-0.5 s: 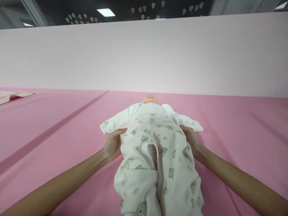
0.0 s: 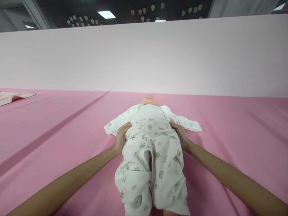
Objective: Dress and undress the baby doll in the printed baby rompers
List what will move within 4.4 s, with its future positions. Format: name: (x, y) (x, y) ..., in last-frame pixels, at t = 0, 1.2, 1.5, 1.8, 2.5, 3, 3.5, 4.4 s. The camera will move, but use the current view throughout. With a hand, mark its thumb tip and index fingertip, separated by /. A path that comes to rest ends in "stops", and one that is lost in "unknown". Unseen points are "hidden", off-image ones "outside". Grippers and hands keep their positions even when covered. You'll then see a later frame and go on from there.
baby doll: (150, 110) (150, 105) (150, 101) stops
printed baby pants: (153, 159) (155, 152) stops
printed long-sleeved baby top: (131, 115) (131, 115) (136, 113) (129, 116) (146, 125) (148, 123) stops
left hand: (132, 125)/(128, 132) (135, 118)/(137, 122) (130, 114)/(129, 115) (124, 106)/(121, 109) (147, 105)/(147, 109) (151, 105)/(152, 107) (149, 106)/(151, 105) (148, 106)/(144, 105)
right hand: (168, 124)/(169, 128) (165, 120)/(167, 123) (169, 115)/(169, 118) (170, 111)/(171, 112) (153, 111)/(155, 111) (156, 101)/(154, 102) (154, 104)/(154, 107) (152, 105)/(151, 108)

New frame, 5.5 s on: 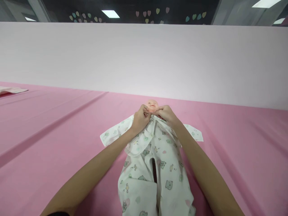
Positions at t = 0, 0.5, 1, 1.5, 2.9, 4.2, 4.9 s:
printed long-sleeved baby top: (149, 130) (151, 132) (150, 131) (149, 132) (150, 133) (151, 137) (152, 138)
left hand: (151, 114)/(149, 111) (154, 121)/(159, 123) (154, 122)/(153, 120) (155, 121)/(151, 114) (151, 125)/(150, 118) (160, 131)/(158, 133) (155, 132)/(159, 118)
right hand: (153, 114)/(155, 115) (163, 123)/(164, 123) (160, 122)/(157, 126) (160, 124)/(160, 127) (156, 123)/(157, 123) (159, 129)/(160, 132) (165, 132)/(162, 137)

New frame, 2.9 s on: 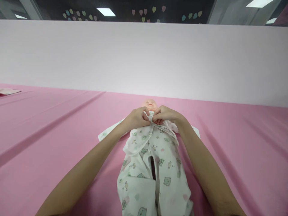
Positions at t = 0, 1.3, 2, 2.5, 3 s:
printed long-sleeved baby top: (148, 131) (149, 135) stops
left hand: (149, 123)/(148, 117) (158, 129)/(156, 131) (153, 130)/(157, 116) (159, 126)/(158, 112) (155, 131)/(158, 122)
right hand: (154, 121)/(155, 121) (157, 127)/(158, 130) (163, 130)/(161, 134) (158, 134)/(157, 135) (161, 134)/(157, 135)

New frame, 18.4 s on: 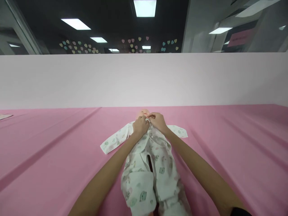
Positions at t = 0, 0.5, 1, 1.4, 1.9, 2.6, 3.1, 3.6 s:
left hand: (147, 120)/(147, 119) (144, 119)/(147, 115) (143, 116)/(144, 113) (144, 119)/(146, 115) (142, 116)/(143, 111) (143, 115)/(146, 112) (141, 115)/(142, 111) (145, 124)/(142, 127)
right hand: (151, 119)/(146, 118) (148, 118)/(145, 117) (146, 116)/(142, 113) (145, 119)/(142, 113) (148, 118)/(145, 115) (146, 119)/(145, 114) (146, 117)/(146, 113) (149, 125)/(148, 127)

